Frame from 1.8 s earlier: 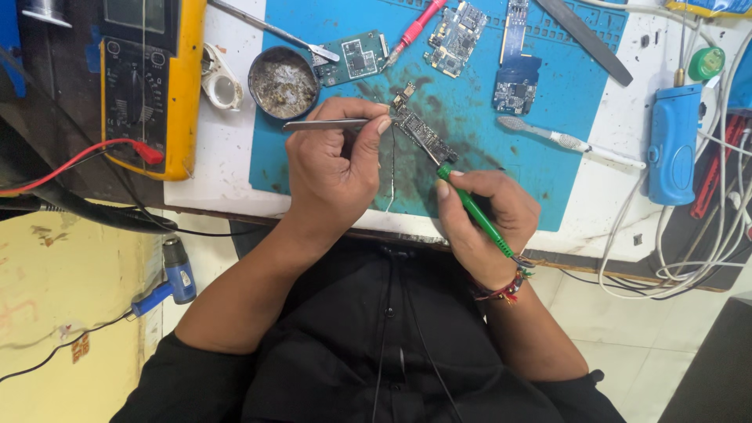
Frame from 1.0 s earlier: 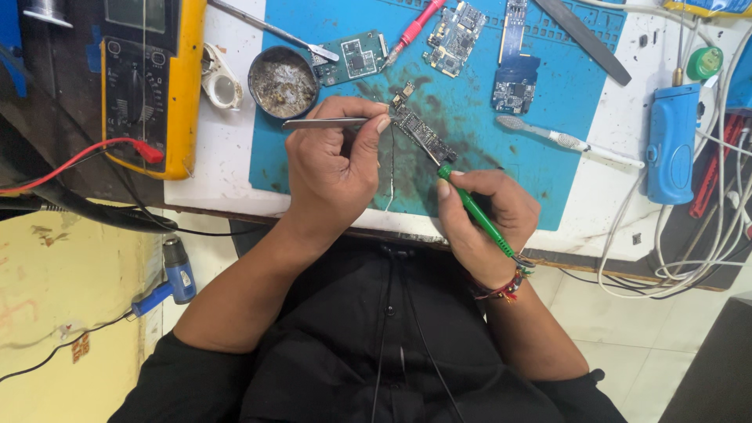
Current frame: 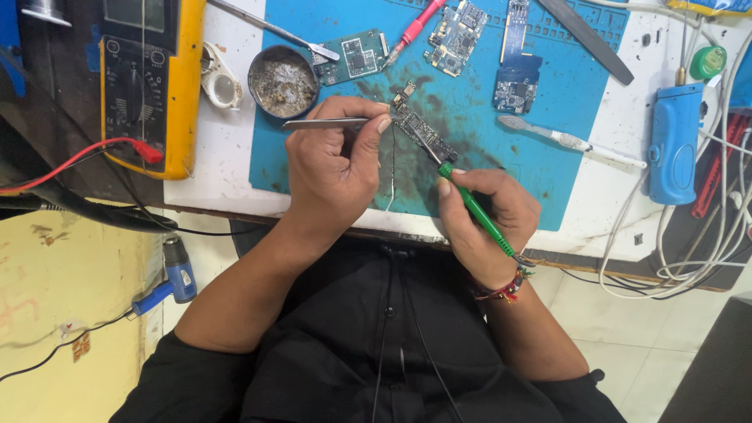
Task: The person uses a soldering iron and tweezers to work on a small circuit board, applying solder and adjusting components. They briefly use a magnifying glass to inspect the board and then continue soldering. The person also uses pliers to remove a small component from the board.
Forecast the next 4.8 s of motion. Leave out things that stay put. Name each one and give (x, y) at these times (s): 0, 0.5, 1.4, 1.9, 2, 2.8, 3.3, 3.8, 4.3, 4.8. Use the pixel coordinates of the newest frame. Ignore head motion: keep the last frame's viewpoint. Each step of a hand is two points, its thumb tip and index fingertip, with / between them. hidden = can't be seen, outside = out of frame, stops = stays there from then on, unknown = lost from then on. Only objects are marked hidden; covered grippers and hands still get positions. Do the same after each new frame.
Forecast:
green soldering iron: (461, 192) (464, 188) (467, 192) (479, 197) (483, 201) (490, 182) (499, 177) (497, 190) (539, 80) (637, 9)
metal tweezers: (335, 122) (337, 118) (341, 123) (359, 131) (363, 133) (362, 109) (370, 102) (371, 114) outside outside
narrow L-shaped circuit board: (421, 129) (421, 129) (421, 129) (421, 129) (421, 129) (421, 129) (421, 129) (421, 129) (421, 129) (468, 40)
left hand: (383, 112)/(378, 107) (386, 110)/(381, 105) (390, 113)/(385, 108) (408, 124)/(404, 119) (414, 126)/(409, 121) (412, 102)/(408, 97) (425, 92)/(421, 87) (423, 103)/(418, 97) outside outside
right hand: (448, 179)/(457, 174) (451, 176)/(462, 172) (456, 181)/(467, 176) (465, 187)/(477, 182) (471, 188)/(482, 184) (475, 173)/(486, 167) (485, 166)/(497, 160) (483, 179)/(495, 174) (456, 118)/outside (506, 110)/outside

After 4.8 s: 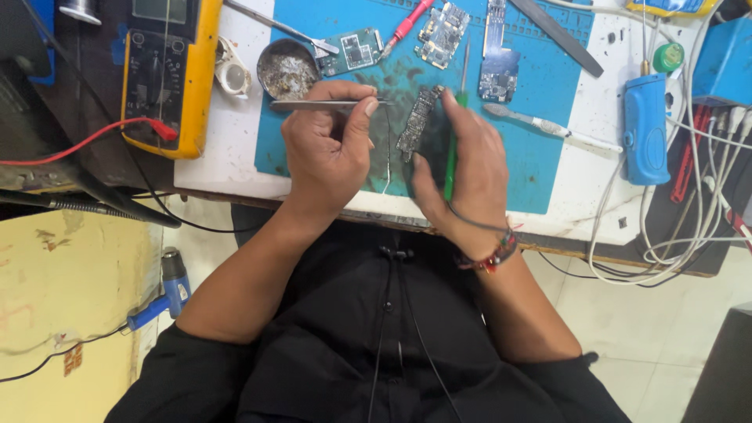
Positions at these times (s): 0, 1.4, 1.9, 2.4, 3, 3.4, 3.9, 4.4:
metal tweezers: (329, 105) (320, 83) (317, 68) (314, 58) (318, 57) (321, 67) (346, 78) (347, 79)
narrow L-shaped circuit board: (417, 121) (395, 101) stops
left hand: (370, 97)/(365, 93) (364, 77)/(360, 69) (362, 62)/(358, 57) (360, 55)/(353, 52) (362, 56)/(355, 53) (367, 63)/(363, 57) (380, 67)/(379, 55) (381, 69)/(379, 57)
right hand: (423, 160)/(452, 98) (439, 125)/(448, 115) (436, 123)/(449, 119) (433, 125)/(446, 125) (429, 126)/(442, 125) (446, 115)/(457, 112) (439, 114)/(449, 108) (439, 114)/(450, 108)

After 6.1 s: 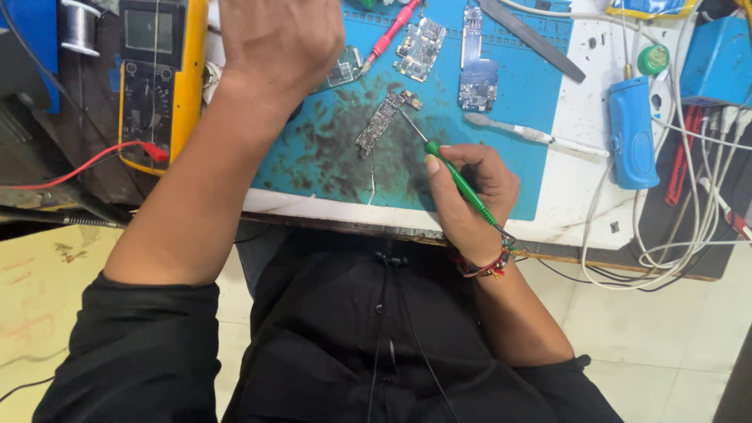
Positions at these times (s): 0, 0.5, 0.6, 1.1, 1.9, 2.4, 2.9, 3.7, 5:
green soldering iron: (449, 169) (447, 169) (447, 168) (448, 163) (439, 149) (433, 131) (432, 124) stops
metal tweezers: hidden hidden hidden hidden (308, 86) (311, 70) stops
right hand: (434, 160)/(444, 154) (432, 161)/(442, 154) (431, 160)/(441, 154) (434, 157)/(445, 148) (428, 140)/(438, 134) (423, 125)/(432, 117) (421, 120)/(430, 111) stops

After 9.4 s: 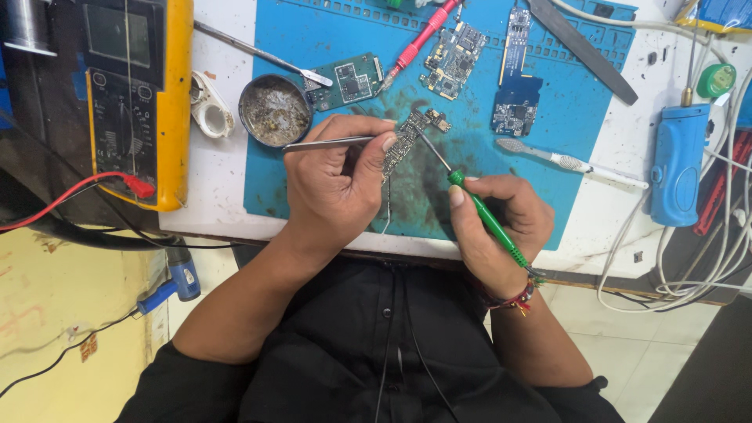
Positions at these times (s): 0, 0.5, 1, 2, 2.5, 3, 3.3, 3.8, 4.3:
metal tweezers: (338, 141) (338, 141) (334, 139) (202, 300) (241, 248) (278, 226) (286, 165) (286, 172) (286, 172)
narrow L-shaped circuit board: (404, 140) (404, 140) (404, 140) (404, 140) (404, 140) (404, 140) (404, 140) (400, 149) (403, 166)
white toothbrush: (571, 163) (571, 163) (571, 163) (571, 163) (571, 163) (571, 163) (571, 163) (553, 166) (502, 189)
left hand: (390, 134)/(388, 127) (390, 134)/(388, 127) (388, 137)/(386, 130) (185, 328)/(176, 315) (280, 288)/(285, 268) (328, 258)/(325, 257) (301, 218)/(281, 207) (411, 211)/(390, 173) (389, 208)/(387, 183)
right hand: (459, 189)/(472, 184) (459, 188)/(471, 184) (470, 195)/(482, 191) (167, 76)/(182, 86) outside unknown

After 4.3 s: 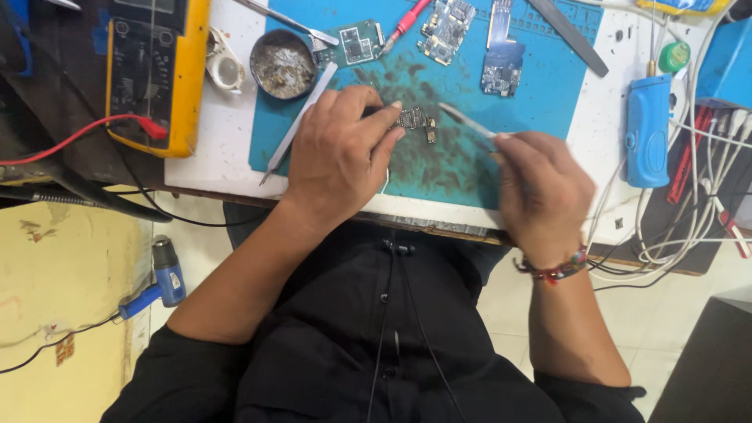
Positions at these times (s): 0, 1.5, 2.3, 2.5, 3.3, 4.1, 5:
white toothbrush: (499, 142) (437, 175) (434, 177) (428, 169) (434, 186) (446, 171) (434, 178)
right hand: (506, 158)/(504, 142) (430, 202)/(425, 159) (431, 200)/(425, 145) (431, 207)/(427, 154) (440, 226)/(434, 176) (442, 201)/(441, 154) (429, 206)/(428, 153)

